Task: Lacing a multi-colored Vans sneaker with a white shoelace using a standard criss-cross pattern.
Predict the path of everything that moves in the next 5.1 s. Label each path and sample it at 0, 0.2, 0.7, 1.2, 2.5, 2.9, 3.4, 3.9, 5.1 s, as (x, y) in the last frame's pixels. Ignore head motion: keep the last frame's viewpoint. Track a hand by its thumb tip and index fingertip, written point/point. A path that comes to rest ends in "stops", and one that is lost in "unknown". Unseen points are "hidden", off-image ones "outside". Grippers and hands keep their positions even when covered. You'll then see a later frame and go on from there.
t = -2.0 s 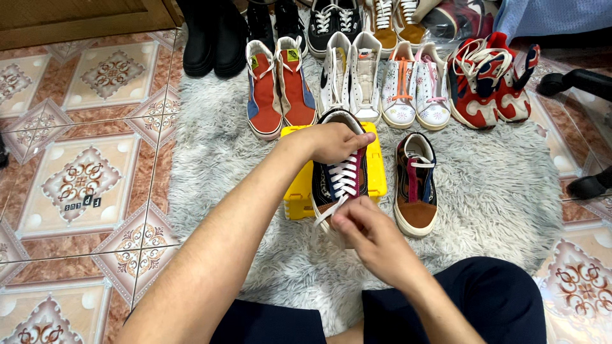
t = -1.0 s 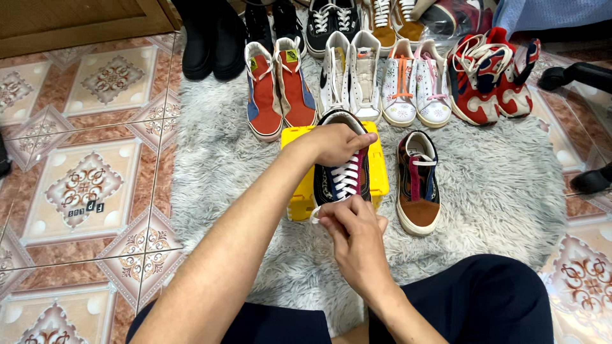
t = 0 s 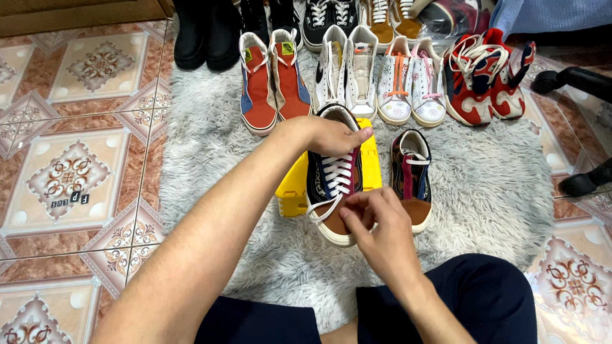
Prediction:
multi-colored Vans sneaker: (336, 176) (340, 176) (363, 182) (335, 172) (352, 219) (350, 221) (354, 213) (354, 214) (378, 215)
white shoelace: (337, 179) (338, 177) (358, 197) (335, 191) (357, 254) (354, 249) (358, 231) (357, 232) (367, 240)
left hand: (371, 129)/(352, 141) (370, 127)/(346, 146) (307, 198)/(347, 178) (298, 198)/(325, 167) (335, 236)/(357, 210) (337, 235)/(353, 209) (359, 240)/(363, 206) (355, 235)/(354, 202) (333, 229)/(352, 199)
right hand: (342, 211)/(349, 202) (365, 220)/(387, 195) (405, 117)/(388, 122) (365, 186)/(365, 159) (374, 228)/(372, 223) (371, 232)/(361, 216) (379, 210)/(377, 203) (375, 214)/(374, 198) (460, 170)/(375, 154)

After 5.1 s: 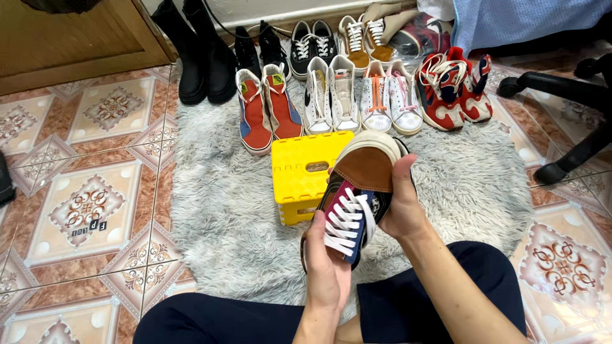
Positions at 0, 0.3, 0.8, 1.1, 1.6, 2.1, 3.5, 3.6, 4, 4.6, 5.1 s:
multi-colored Vans sneaker: (354, 201) (350, 204) (364, 194) (378, 181) (352, 202) (350, 206) (354, 183) (347, 185) (331, 176) (326, 174) (332, 176)
white shoelace: (346, 222) (341, 228) (352, 215) (360, 206) (340, 227) (337, 231) (348, 198) (342, 201) (333, 196) (331, 192) (336, 181)
left hand: (317, 213)/(332, 191) (310, 214)/(323, 203) (282, 230)/(317, 218) (258, 289)/(245, 275) (346, 226)/(338, 199) (345, 217)/(345, 190) (304, 252)/(307, 246) (315, 215)/(322, 209) (310, 164)/(321, 160) (286, 163)/(285, 163) (326, 222)/(328, 224)
right hand: (411, 156)/(348, 154) (404, 164)/(348, 158) (430, 149)/(365, 142) (450, 138)/(384, 129) (422, 168)/(355, 152) (418, 170)/(359, 148) (402, 127)/(359, 130) (389, 134)/(351, 135) (356, 127)/(334, 147) (348, 128)/(336, 145) (349, 122)/(335, 139)

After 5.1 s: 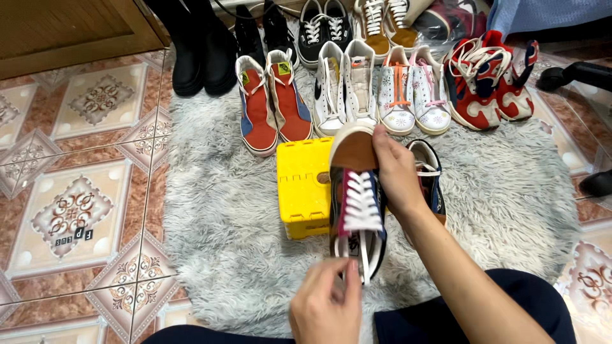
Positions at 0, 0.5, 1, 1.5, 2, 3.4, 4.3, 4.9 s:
multi-colored Vans sneaker: (357, 201) (357, 192) (342, 194) (341, 198) (342, 196) (338, 186) stops
white shoelace: (360, 203) (356, 178) (341, 193) (341, 200) (343, 199) (342, 195) (340, 191) (340, 185)
left hand: (350, 262)/(351, 264) (340, 201)/(329, 171) (316, 210)/(309, 178) (321, 218)/(308, 181) (322, 221)/(311, 179) (368, 330)/(364, 303) outside/(362, 320) (363, 337)/(354, 315)
right hand: (378, 128)/(358, 148) (376, 211)/(380, 162) (383, 213)/(365, 181) (381, 219)/(370, 187) (384, 222)/(368, 183) (379, 307)/(370, 305) (381, 336)/outside (382, 338)/outside

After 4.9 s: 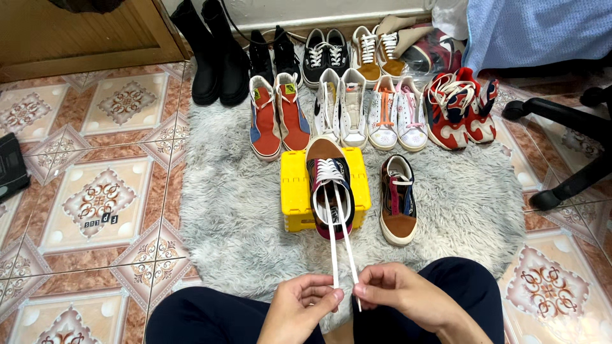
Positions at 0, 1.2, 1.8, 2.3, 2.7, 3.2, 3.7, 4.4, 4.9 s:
multi-colored Vans sneaker: (330, 185) (330, 181) (333, 183) (333, 194) (327, 196) (319, 157) (305, 175) (304, 175) (314, 174)
white shoelace: (331, 186) (331, 172) (336, 176) (331, 200) (328, 203) (318, 169) (302, 186) (299, 187) (313, 188)
left hand: (341, 294)/(336, 282) (325, 174)/(333, 175) (331, 188)/(332, 185) (306, 204)/(324, 200) (303, 217)/(322, 199) (297, 187)/(318, 166) (305, 207)/(304, 186) (317, 206)/(302, 183) (320, 216)/(322, 192)
right hand: (353, 290)/(358, 300) (340, 190)/(344, 170) (353, 192)/(355, 190) (346, 229)/(351, 220) (342, 221)/(343, 219) (335, 194)/(335, 189) (316, 211)/(317, 207) (311, 209)/(310, 205) (299, 217)/(309, 211)

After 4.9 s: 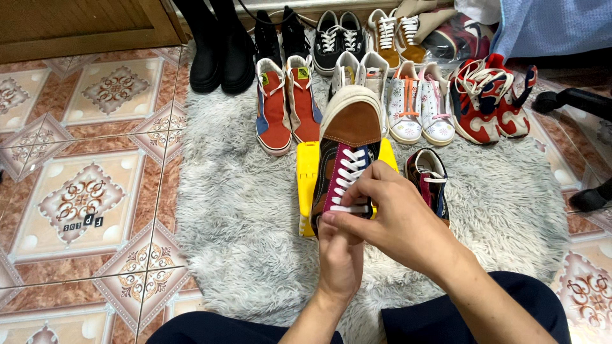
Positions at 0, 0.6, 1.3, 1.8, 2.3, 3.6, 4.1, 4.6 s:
left hand: (357, 216)/(357, 186) (319, 202)/(338, 173) (344, 203)/(336, 173) (364, 203)/(343, 174) (375, 204)/(351, 172) (311, 200)/(336, 175) (306, 189)/(328, 161) (309, 191)/(334, 162)
right hand: (332, 217)/(343, 209) (337, 212)/(340, 216) (365, 213)/(362, 201) (346, 202)/(345, 201) (350, 196)/(356, 204) (350, 220)/(369, 207) (368, 208)/(372, 210) (371, 203)/(386, 209)

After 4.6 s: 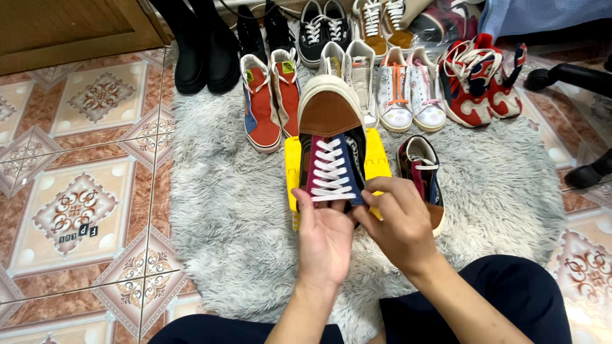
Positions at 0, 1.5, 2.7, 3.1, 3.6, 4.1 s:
multi-colored Vans sneaker: (331, 155) (339, 161) (339, 158) (342, 156) stops
white shoelace: (330, 171) (337, 181) (340, 178) (337, 178) (339, 184) (346, 177)
left hand: (294, 190)/(319, 158) (315, 194)/(330, 168) (350, 201)/(338, 175) (349, 200)/(339, 174) (352, 201)/(344, 175) (338, 196)/(337, 173)
right hand: (358, 197)/(372, 203) (347, 191)/(350, 196) (359, 178)/(352, 175) (342, 183)/(345, 187) (338, 180)/(342, 182) (362, 152)/(361, 152)

